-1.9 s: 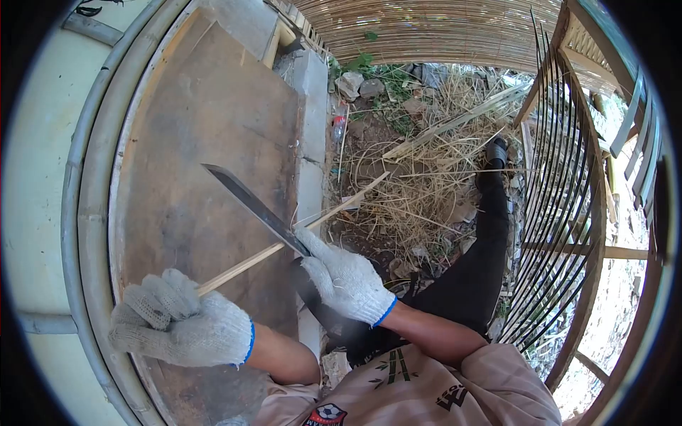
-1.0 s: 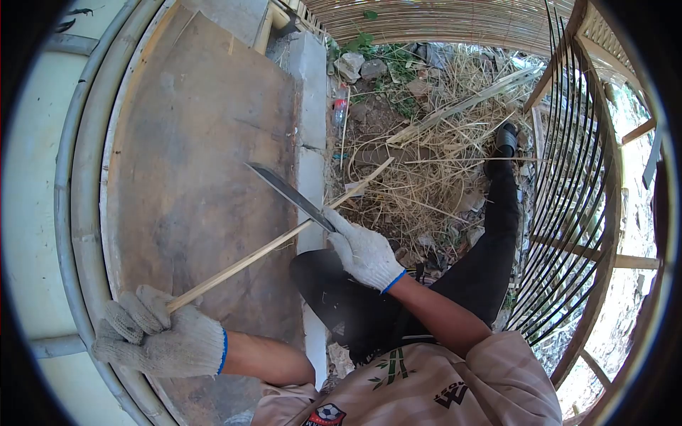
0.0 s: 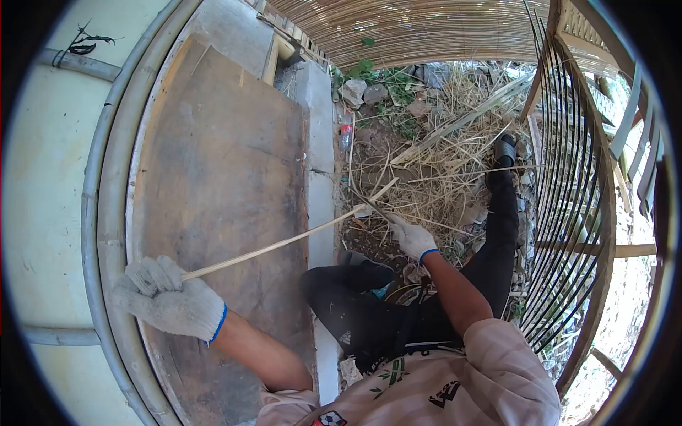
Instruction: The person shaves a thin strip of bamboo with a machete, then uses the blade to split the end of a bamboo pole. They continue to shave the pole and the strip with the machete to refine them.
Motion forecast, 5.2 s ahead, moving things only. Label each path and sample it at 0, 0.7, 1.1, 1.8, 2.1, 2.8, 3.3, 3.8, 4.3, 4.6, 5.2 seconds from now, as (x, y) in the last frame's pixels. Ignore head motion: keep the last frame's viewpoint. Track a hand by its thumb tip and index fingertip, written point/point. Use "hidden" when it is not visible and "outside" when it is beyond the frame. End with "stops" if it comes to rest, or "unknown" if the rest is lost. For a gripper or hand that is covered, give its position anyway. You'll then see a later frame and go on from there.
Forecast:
machete: (373, 207) (282, 229) (237, 276) (309, 231) (317, 230) (353, 199) (375, 198) (419, 225) (432, 213) (383, 166) (372, 163)
long thin bamboo strip: (286, 242) (254, 257) (257, 251) (266, 234) (276, 228) (283, 222) (264, 230) (239, 184) (244, 179) (258, 118) (343, 128)
left hand: (112, 291)/(146, 299) (119, 301)/(153, 305) (133, 307)/(144, 298) (114, 299)/(149, 304) (111, 308)/(148, 309) (103, 299)/(140, 301) (110, 276)/(140, 279) (94, 168)/(112, 157) (205, 156)/(217, 146) (254, 87)/(271, 98) (270, 109)/(307, 136)
right hand: (393, 226)/(392, 216) (321, 261)/(317, 236) (285, 305)/(268, 267) (341, 261)/(337, 238) (350, 260)/(344, 236) (373, 220)/(370, 208) (384, 210)/(387, 215) (418, 255)/(416, 256) (421, 267)/(428, 267) (390, 234)/(402, 220) (385, 197)/(394, 192)

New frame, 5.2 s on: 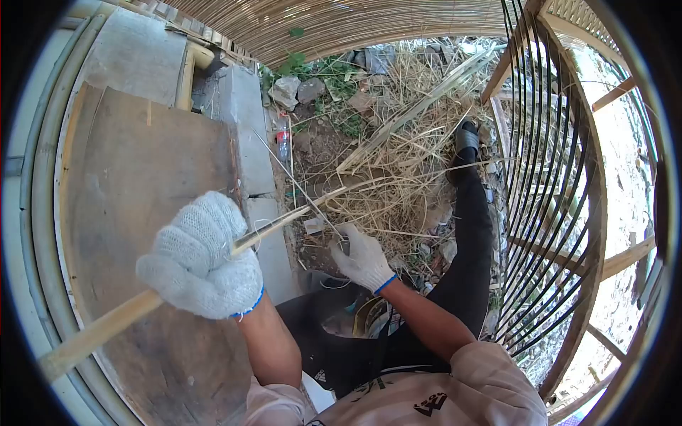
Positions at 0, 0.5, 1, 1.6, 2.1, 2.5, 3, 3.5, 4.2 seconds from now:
machete: (310, 202) (299, 221) (312, 229) (325, 228) (326, 226) (338, 219) (344, 214) (326, 218) (365, 206)
long thin bamboo strip: (245, 242) (240, 278) (233, 303) (230, 307) (233, 311) (232, 303) (239, 290) (245, 265) (240, 250)
left hand: (134, 262)/(199, 273) (146, 326)/(201, 329) (158, 348)/(206, 340) (159, 344)/(202, 338) (162, 348)/(205, 342) (163, 346)/(209, 337) (153, 336)/(202, 333) (142, 323)/(182, 325) (138, 304)/(170, 310)
right hand: (332, 245)/(342, 233) (338, 257)/(342, 245) (343, 261)/(348, 250) (347, 262)/(354, 253) (350, 255)/(359, 247) (363, 243)/(370, 236) (369, 236)/(372, 230) (361, 241)/(363, 234) (379, 227)/(382, 222)

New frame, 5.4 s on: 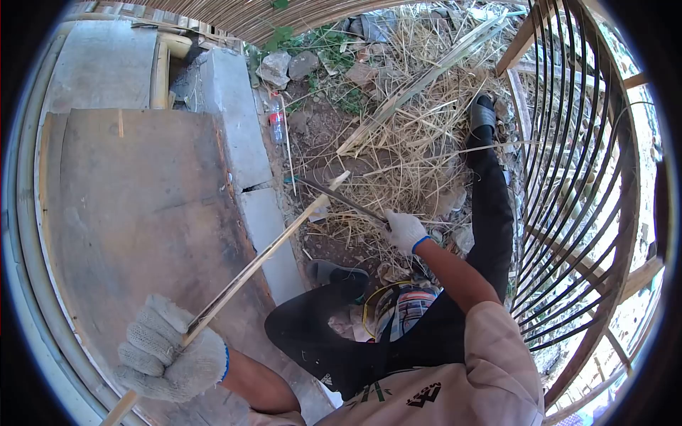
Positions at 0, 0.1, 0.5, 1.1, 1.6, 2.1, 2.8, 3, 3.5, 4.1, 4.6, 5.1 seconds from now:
machete: (352, 204) (380, 196) (413, 200) (365, 244) (347, 288) (359, 284) (291, 402) (267, 367) (304, 367) (309, 370) (326, 293) (482, 137)
long thin bamboo strip: (228, 294) (226, 296) (209, 357) (298, 362) (321, 329) (339, 333) (325, 375) (311, 373) (330, 371) (339, 374) (338, 390) (309, 394)
left hand: (127, 368)/(161, 368) (129, 374)/(164, 369) (147, 379)/(186, 376) (264, 409)/(275, 409) (290, 404)/(298, 403) (311, 402)/(329, 397) (332, 394)/(328, 381) (325, 397)/(334, 385) (336, 387)/(352, 374) (343, 384)/(359, 382) (343, 404)/(356, 405) (320, 419)/(338, 420)
right hand: (388, 229)/(391, 223) (400, 220)/(407, 216) (405, 230)/(415, 222) (357, 282)/(359, 281) (327, 327)/(322, 297) (330, 321)/(332, 305) (307, 406)/(312, 391) (328, 400)/(329, 383) (363, 378)/(326, 364) (355, 380)/(326, 363) (381, 311)/(350, 266) (455, 170)/(482, 121)

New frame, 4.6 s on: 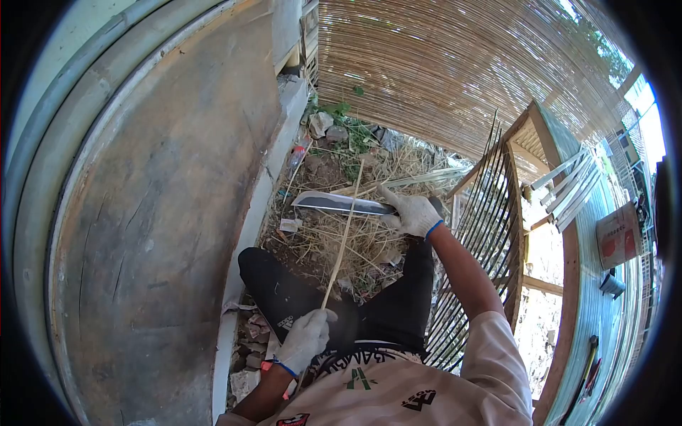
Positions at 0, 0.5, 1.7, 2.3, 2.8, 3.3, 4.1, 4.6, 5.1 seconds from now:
machete: (354, 206) (442, 168) (315, 265) (340, 224) (348, 193) (332, 234) (365, 194) (415, 175) (335, 234)
long thin bamboo strip: (330, 285) (286, 298) (326, 271) (329, 283) (315, 300) (336, 261) (349, 292) (324, 286) (335, 277)
left hand: (323, 311)/(334, 318) (277, 343)/(297, 350) (326, 288)/(331, 295) (322, 318)/(326, 326) (307, 349)/(311, 356) (333, 269)/(340, 279) (337, 316)/(344, 325) (303, 332)/(316, 343) (328, 300)/(337, 311)
right hand: (384, 224)/(383, 187) (431, 173)/(442, 169) (341, 278)/(360, 265) (361, 233)/(375, 228) (359, 201)/(376, 208) (359, 249)/(373, 248) (380, 204)/(397, 206) (413, 174)/(417, 185) (369, 257)/(368, 231)

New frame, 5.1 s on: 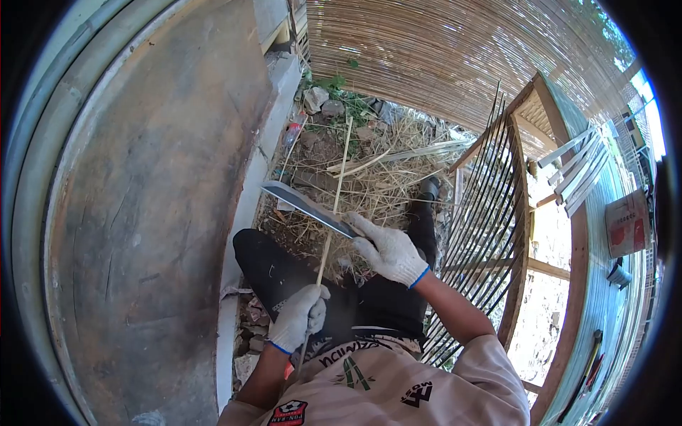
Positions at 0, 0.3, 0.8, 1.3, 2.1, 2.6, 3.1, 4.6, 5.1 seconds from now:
machete: (322, 215) (308, 244) (348, 176) (355, 153) (354, 177) (336, 197) (315, 213) (304, 225) (384, 129)
long thin bamboo strip: (324, 261) (330, 255) (336, 269) (313, 270) (337, 273) (317, 262) (332, 260) (326, 257) (344, 281)
left hand: (317, 286)/(327, 297) (329, 281)/(332, 289) (325, 312)/(330, 320) (303, 313)/(306, 319) (323, 311)/(321, 309) (308, 296)/(316, 304) (321, 290)/(332, 299) (317, 279)/(323, 298) (316, 328)/(322, 346)
right hand: (358, 240)/(358, 212) (347, 264)/(339, 236) (375, 199)/(373, 178) (383, 182)/(383, 161) (385, 201)/(384, 181) (368, 227)/(367, 200) (351, 240)/(348, 212) (343, 254)/(334, 224) (405, 164)/(408, 139)

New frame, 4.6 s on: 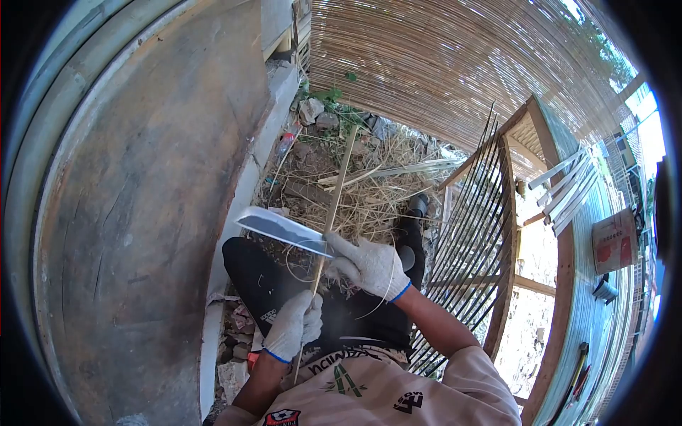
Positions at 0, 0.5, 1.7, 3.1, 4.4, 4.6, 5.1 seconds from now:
machete: (298, 236) (380, 146) (352, 169) (415, 149) (327, 224) (310, 238) (323, 212)
long thin bamboo strip: (319, 268) (335, 293) (330, 282) (336, 297) (333, 273) stops
left hand: (309, 290)/(315, 309) (307, 338)/(312, 356) (303, 326)/(308, 344) (307, 343)/(317, 359) (318, 302)/(341, 307) (319, 299)/(343, 305) (313, 307)/(336, 314)
right hand: (335, 266)/(328, 237) (400, 181)/(404, 157) (381, 207)/(381, 181) (424, 185)/(430, 167) (365, 257)/(361, 227) (353, 265)/(346, 235) (360, 239)/(355, 211)

